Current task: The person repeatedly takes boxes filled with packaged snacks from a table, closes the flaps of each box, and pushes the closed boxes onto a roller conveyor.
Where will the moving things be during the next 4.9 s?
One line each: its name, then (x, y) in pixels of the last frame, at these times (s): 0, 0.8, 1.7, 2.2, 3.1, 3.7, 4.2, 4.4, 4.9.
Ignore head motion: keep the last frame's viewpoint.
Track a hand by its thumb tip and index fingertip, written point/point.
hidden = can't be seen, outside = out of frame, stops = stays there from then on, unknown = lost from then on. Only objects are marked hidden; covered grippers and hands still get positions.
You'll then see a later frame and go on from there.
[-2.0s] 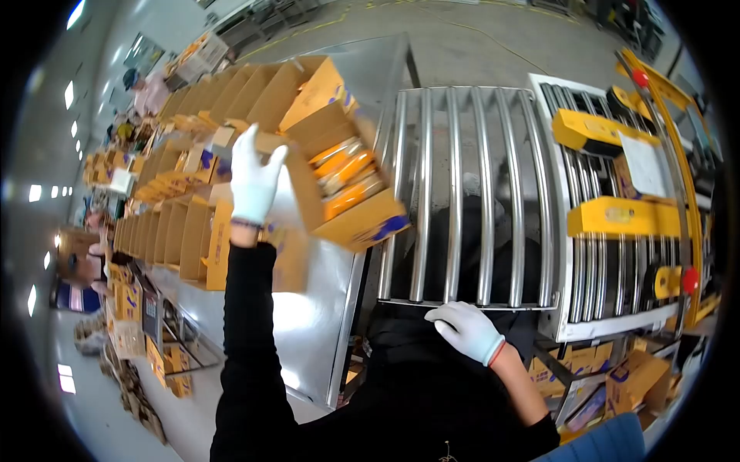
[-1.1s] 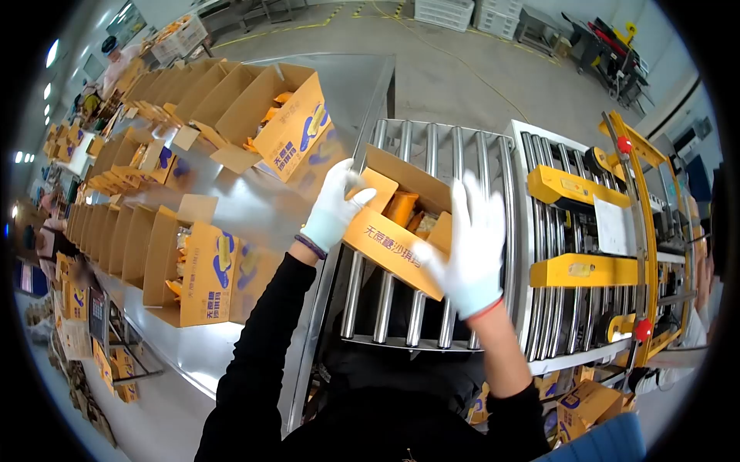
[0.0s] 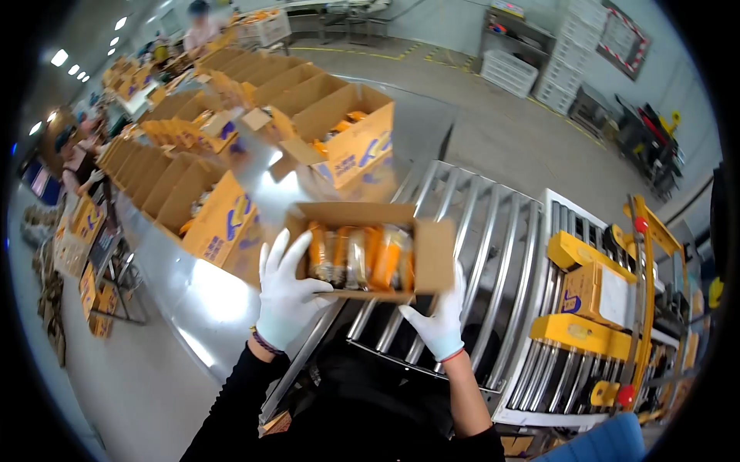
yellow cardboard snack box: (358, 254) (525, 255) (600, 293) hidden hidden hidden hidden hidden hidden
yellow cardboard snack box: (345, 133) (345, 133) (446, 237) (475, 244) (590, 288) hidden hidden hidden hidden
yellow cardboard snack box: (306, 106) (306, 106) (306, 106) (306, 106) (412, 229) (424, 252) (568, 281) (590, 290) (590, 290)
yellow cardboard snack box: (281, 89) (281, 89) (281, 89) (281, 89) (281, 89) (281, 89) (323, 121) (331, 142) (431, 230)
left hand: (328, 296)/(321, 286) (490, 247)/(482, 230) (421, 232)/(420, 218) (457, 214)/(449, 203) (376, 255)/(375, 239) (437, 227)/(424, 212) (361, 142)/(357, 127) (353, 167)/(355, 157) (409, 254)/(410, 221)
right hand: (406, 311)/(435, 269) (489, 284)/(519, 239) (451, 288)/(456, 262) (474, 294)/(505, 246) (432, 305)/(445, 260) (462, 318)/(489, 267) (535, 279)/(547, 254) (485, 283)/(500, 252) (448, 307)/(450, 282)

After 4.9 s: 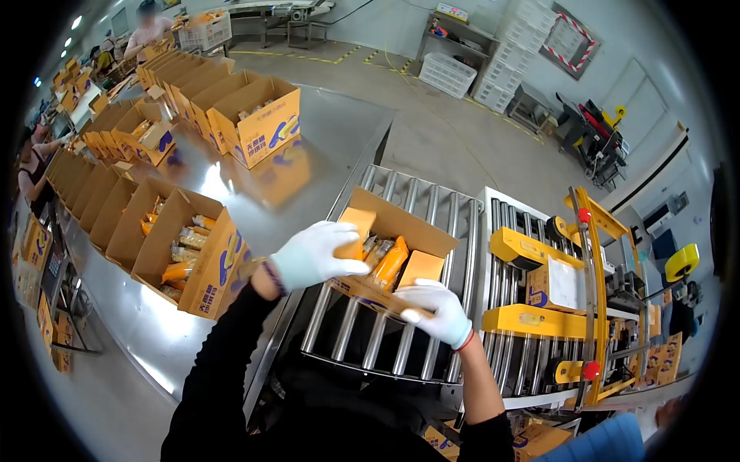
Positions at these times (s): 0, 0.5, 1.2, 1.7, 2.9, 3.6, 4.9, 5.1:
yellow cardboard snack box: (388, 254) (417, 258) (509, 298) (509, 298) hidden hidden hidden hidden
yellow cardboard snack box: (194, 252) (194, 252) (204, 260) (335, 266) (522, 284) hidden hidden hidden
yellow cardboard snack box: (143, 225) (143, 225) (143, 225) (143, 225) (168, 238) (340, 260) (540, 278) (540, 278)
yellow cardboard snack box: (259, 118) (259, 118) (259, 118) (259, 118) (259, 118) (259, 118) (383, 250) (385, 251)
left hand: (358, 266)/(355, 233) (383, 226)/(377, 216) (245, 281)/(236, 249) (316, 252)/(307, 238) (189, 260)/(185, 261) (322, 243)/(307, 222) (363, 263)/(361, 238) (371, 242)/(359, 208)
right hand: (401, 313)/(399, 289) (422, 315)/(438, 265) (422, 289)/(412, 274) (362, 296)/(362, 257) (411, 291)/(415, 264) (379, 293)/(392, 240) (402, 299)/(402, 281) (408, 274)/(426, 227)

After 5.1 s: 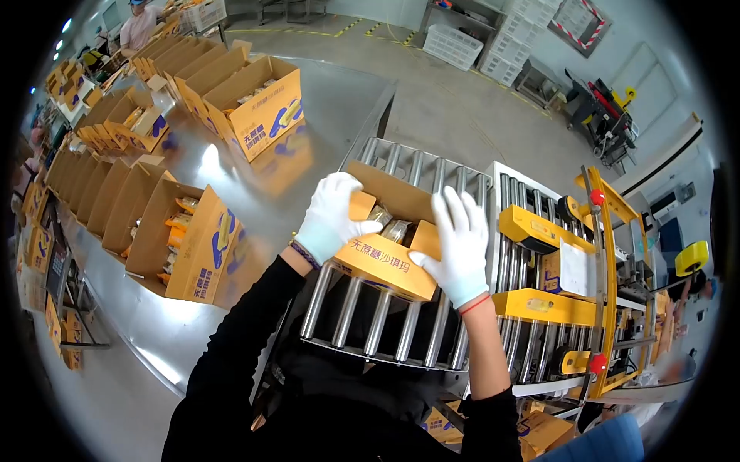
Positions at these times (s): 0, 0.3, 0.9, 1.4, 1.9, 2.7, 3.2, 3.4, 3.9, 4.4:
yellow cardboard snack box: (387, 233) (411, 239) (532, 260) (532, 260) hidden hidden hidden hidden hidden hidden
yellow cardboard snack box: (185, 243) (185, 243) (197, 257) (348, 242) (366, 244) (546, 267) (546, 267) hidden hidden hidden
yellow cardboard snack box: (258, 106) (258, 106) (258, 106) (258, 106) (258, 106) (280, 115) (386, 221) (394, 223) (468, 239) (526, 264)
yellow cardboard snack box: (134, 210) (134, 210) (134, 210) (134, 210) (134, 210) (134, 210) (134, 210) (134, 210) (134, 210) (164, 231)
left hand: (373, 222)/(359, 186) (389, 205)/(381, 192) (230, 280)/(214, 260) (307, 238)/(295, 238) (336, 201)/(338, 198) (282, 126)/(272, 118) (337, 239)/(336, 231) (373, 205)/(363, 197) (425, 216)/(423, 212) (201, 256)/(193, 245)
right hand: (412, 257)/(432, 207) (425, 294)/(441, 244) (471, 267)/(460, 253) (369, 291)/(368, 271) (394, 303)/(406, 249) (426, 271)/(421, 250) (398, 287)/(397, 255) (420, 253)/(427, 214) (445, 263)/(469, 214) (446, 267)/(433, 250)

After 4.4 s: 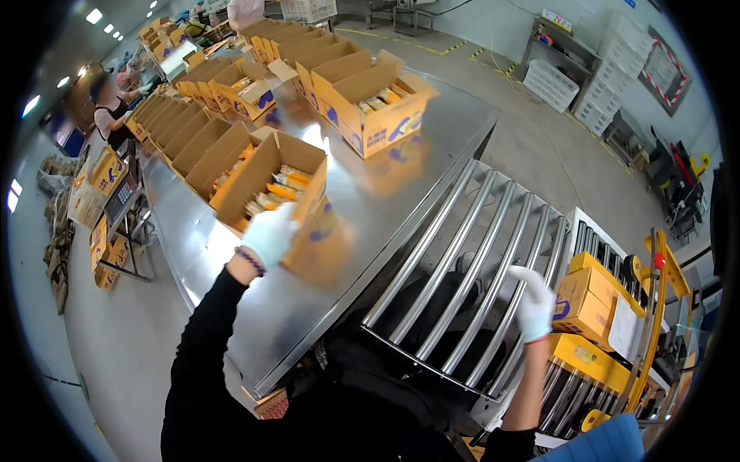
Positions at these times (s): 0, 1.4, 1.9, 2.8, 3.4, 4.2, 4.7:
yellow cardboard snack box: (275, 187) (592, 298) (614, 315) hidden hidden hidden hidden
yellow cardboard snack box: (376, 107) (400, 103) (463, 228) (570, 286) (599, 316) hidden hidden
yellow cardboard snack box: (223, 164) (223, 164) (223, 164) (223, 164) (363, 209) (479, 256) (586, 298)
yellow cardboard snack box: (201, 146) (201, 146) (201, 146) (201, 146) (201, 146) (201, 146) (282, 181)
left hand: (297, 223)/(291, 211) (399, 124)/(392, 111) (400, 244)/(405, 226) (503, 301)/(503, 283) (337, 256)/(339, 247) (461, 231)/(456, 218) (313, 219)/(307, 200)
right hand: (518, 293)/(511, 274) (561, 296)/(564, 277) (462, 295)/(490, 258) (532, 280)/(569, 252) (424, 296)/(456, 255) (471, 310)/(500, 263) (554, 292)/(554, 268)

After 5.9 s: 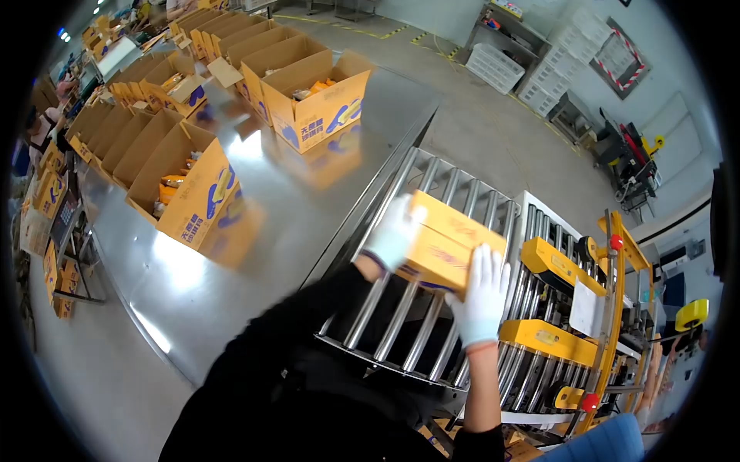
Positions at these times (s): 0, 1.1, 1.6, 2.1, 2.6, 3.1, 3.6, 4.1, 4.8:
yellow cardboard snack box: (446, 245) (578, 306) hidden hidden hidden hidden hidden hidden hidden
yellow cardboard snack box: (317, 99) (446, 238) (440, 253) (545, 293) (566, 309) hidden hidden hidden hidden
yellow cardboard snack box: (185, 185) (185, 185) (185, 185) (214, 197) (373, 254) (379, 260) (537, 278) (560, 298) hidden
yellow cardboard snack box: (281, 67) (281, 67) (281, 67) (281, 67) (281, 67) (281, 67) (281, 67) (363, 148) (432, 267)
left hand: (426, 217)/(418, 204) (400, 227)/(397, 225) (406, 205)/(399, 196) (274, 222)/(265, 186) (300, 232)/(288, 187) (345, 218)/(336, 201) (454, 248)/(452, 231) (325, 184)/(319, 182) (391, 219)/(380, 200)
right hand: (446, 295)/(477, 249) (429, 287)/(437, 263) (435, 306)/(461, 262) (512, 281)/(520, 260) (381, 316)/(391, 274) (397, 295)/(426, 243) (491, 275)/(517, 244) (437, 279)/(474, 243) (427, 301)/(471, 257)

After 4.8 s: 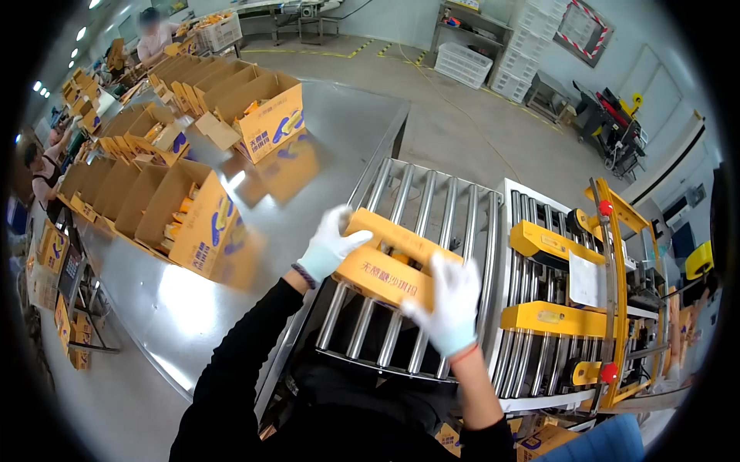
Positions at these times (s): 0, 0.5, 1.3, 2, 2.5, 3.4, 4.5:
yellow cardboard snack box: (393, 263) (521, 266) (561, 285) hidden hidden hidden hidden
yellow cardboard snack box: (187, 216) (187, 216) (364, 253) (490, 245) (499, 255) (566, 277) hidden
yellow cardboard snack box: (262, 115) (262, 115) (262, 115) (262, 115) (314, 141) (386, 230) (550, 282)
yellow cardboard snack box: (140, 198) (140, 198) (140, 198) (140, 198) (140, 198) (140, 198) (288, 237)
left hand: (368, 229)/(356, 213) (423, 289)/(421, 265) (328, 258)/(333, 249) (455, 249)/(434, 225) (314, 160)/(310, 159) (353, 217)/(338, 196) (281, 281)/(276, 274)
right hand: (413, 300)/(446, 251) (477, 266)/(482, 246) (386, 302)/(383, 275) (452, 279)/(481, 229) (456, 263)/(495, 234) (414, 249)/(426, 197) (420, 292)/(440, 245)

